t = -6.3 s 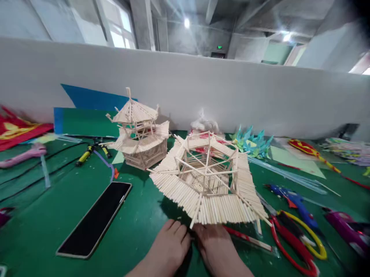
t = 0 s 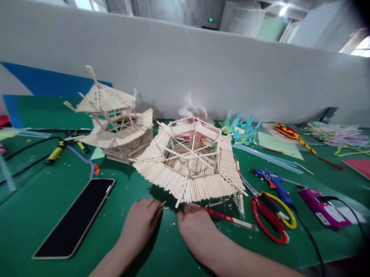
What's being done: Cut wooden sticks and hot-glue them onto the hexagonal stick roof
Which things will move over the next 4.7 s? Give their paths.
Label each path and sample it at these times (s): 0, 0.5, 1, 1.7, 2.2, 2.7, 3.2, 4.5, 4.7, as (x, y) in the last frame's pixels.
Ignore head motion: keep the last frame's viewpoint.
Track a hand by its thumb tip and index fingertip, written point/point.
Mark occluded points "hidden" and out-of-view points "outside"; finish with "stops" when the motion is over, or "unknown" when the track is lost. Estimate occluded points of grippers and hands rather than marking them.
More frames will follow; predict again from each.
left hand: (161, 207)/(161, 210) (158, 207)/(159, 204) (161, 204)/(165, 201) (179, 158)/(185, 156) (183, 156)/(190, 154) (183, 154)/(187, 158) (185, 152)/(187, 158) (185, 155)/(188, 159) (186, 156)/(188, 158)
right hand: (184, 218)/(180, 220) (196, 237)/(187, 238) (201, 161)/(200, 165) (188, 149)/(186, 154) (186, 150)/(184, 153) (195, 142)/(190, 142) (228, 150)/(223, 148) (235, 161)/(229, 161) (248, 177)/(244, 171)

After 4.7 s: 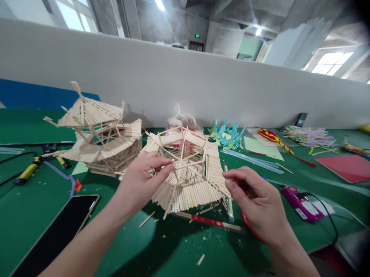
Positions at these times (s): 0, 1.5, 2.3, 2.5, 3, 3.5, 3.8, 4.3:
short wooden stick piece: (173, 163) (202, 232) (200, 231) (200, 231) (198, 233) stops
left hand: (172, 168)/(175, 169) (207, 233)/(205, 244) (204, 231)/(202, 244) (203, 231)/(200, 244) (205, 236)/(200, 244) (201, 231)/(203, 246) (201, 231)/(202, 246) (200, 228)/(201, 244)

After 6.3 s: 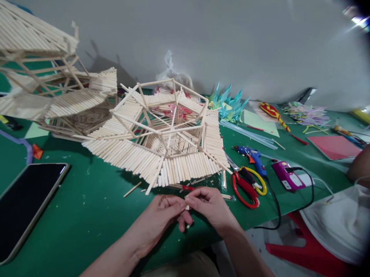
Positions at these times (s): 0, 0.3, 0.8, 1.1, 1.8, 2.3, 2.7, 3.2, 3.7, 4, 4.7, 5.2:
red and yellow scissors: (245, 182) (245, 182) (245, 182) (245, 182) (245, 182) (245, 182) (245, 182) (245, 182) (243, 181) (254, 182) (217, 214) (204, 215)
short wooden stick piece: (187, 207) (187, 207) (185, 202) (185, 201) (186, 207) (187, 208) (186, 201) (186, 202) (184, 206) (184, 206) (173, 203) (168, 207)
short wooden stick piece: (188, 208) (189, 208) (187, 203) (187, 201) (188, 207) (188, 208) (188, 202) (189, 203) (187, 207) (186, 207) (176, 203) (170, 207)
left hand: (191, 203)/(193, 216) (192, 202)/(193, 216) (193, 202)/(194, 214) (192, 203)/(192, 217) (190, 201)/(192, 212) (192, 202)/(195, 213) (193, 205)/(194, 215) (194, 204)/(195, 212) (192, 209)/(193, 217) (191, 208)/(194, 218) (180, 206)/(181, 213) (174, 212)/(178, 217)
right hand: (187, 200)/(187, 203) (187, 200)/(189, 202) (185, 196)/(187, 200) (194, 188)/(188, 197) (184, 197)/(188, 202) (184, 197)/(189, 205) (192, 193)/(189, 200) (256, 187)/(253, 189) (249, 180)/(248, 177) (262, 179)/(259, 173) (226, 236)/(218, 209) (214, 232)/(207, 205)

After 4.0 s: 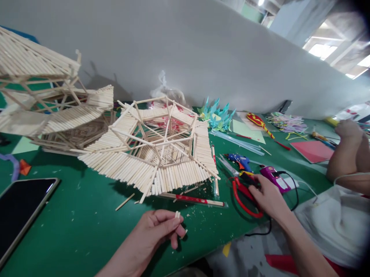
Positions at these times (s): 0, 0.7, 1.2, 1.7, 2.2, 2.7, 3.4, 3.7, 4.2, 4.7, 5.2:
red and yellow scissors: (243, 187) (206, 219) (193, 220) (189, 222) (191, 223) (193, 223) (193, 222) (192, 222) (189, 226) stops
short wooden stick piece: (176, 215) (166, 213) (161, 217) hidden hidden hidden hidden hidden hidden hidden hidden
short wooden stick piece: (179, 215) (169, 212) (163, 217) hidden hidden hidden hidden hidden hidden hidden hidden
left hand: (184, 216)/(187, 226) (172, 214)/(174, 222) (167, 221)/(171, 226) (169, 226)/(174, 234) (166, 227)/(171, 234) (165, 227)/(173, 234) (164, 230)/(173, 235) (161, 229)/(172, 235) (162, 227)/(169, 239) (160, 231)/(173, 231) (159, 236)/(172, 232)
right hand: (250, 184)/(248, 179) (218, 243)/(210, 216) (207, 239)/(199, 213) (203, 240)/(196, 216) (205, 241)/(198, 215) (206, 242)/(202, 223) (203, 243)/(202, 218) (204, 239)/(203, 220) (204, 238)/(202, 225) (201, 241)/(199, 223) (203, 238)/(200, 227)

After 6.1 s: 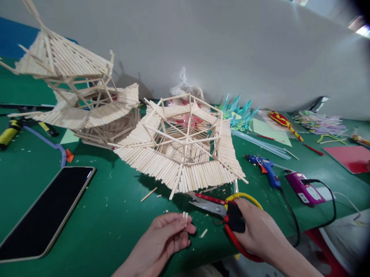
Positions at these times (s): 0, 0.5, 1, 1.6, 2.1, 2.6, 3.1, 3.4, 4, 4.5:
red and yellow scissors: (225, 213) (236, 212) (237, 218) stops
short wooden stick piece: (184, 215) (190, 213) (189, 212) (188, 210) (188, 208) (184, 210) (183, 210) (183, 210) (183, 209) (185, 213)
short wooden stick piece: (187, 216) (192, 214) (192, 212) (191, 211) (190, 208) (186, 209) (186, 209) (185, 211) hidden hidden
short wooden stick piece: hidden hidden hidden hidden (218, 202) (190, 217) (188, 216) (187, 216) (185, 210) (187, 213)
left hand: (189, 217)/(193, 221) (197, 219)/(196, 218) (197, 217)/(195, 217) (198, 215)/(196, 216) (196, 212)/(198, 215) (190, 212)/(196, 218) (190, 211)/(195, 221) (191, 213)/(194, 222) (190, 210)/(192, 223) (190, 208)/(193, 220)
right hand: (236, 223)/(233, 213) (241, 218)/(234, 202) (226, 179)/(226, 173) (231, 176)/(230, 171) (216, 192)/(214, 195) (190, 208)/(184, 210) (189, 206)/(183, 209) (187, 207)/(183, 212) (186, 210)/(186, 212) (185, 203)/(189, 207)

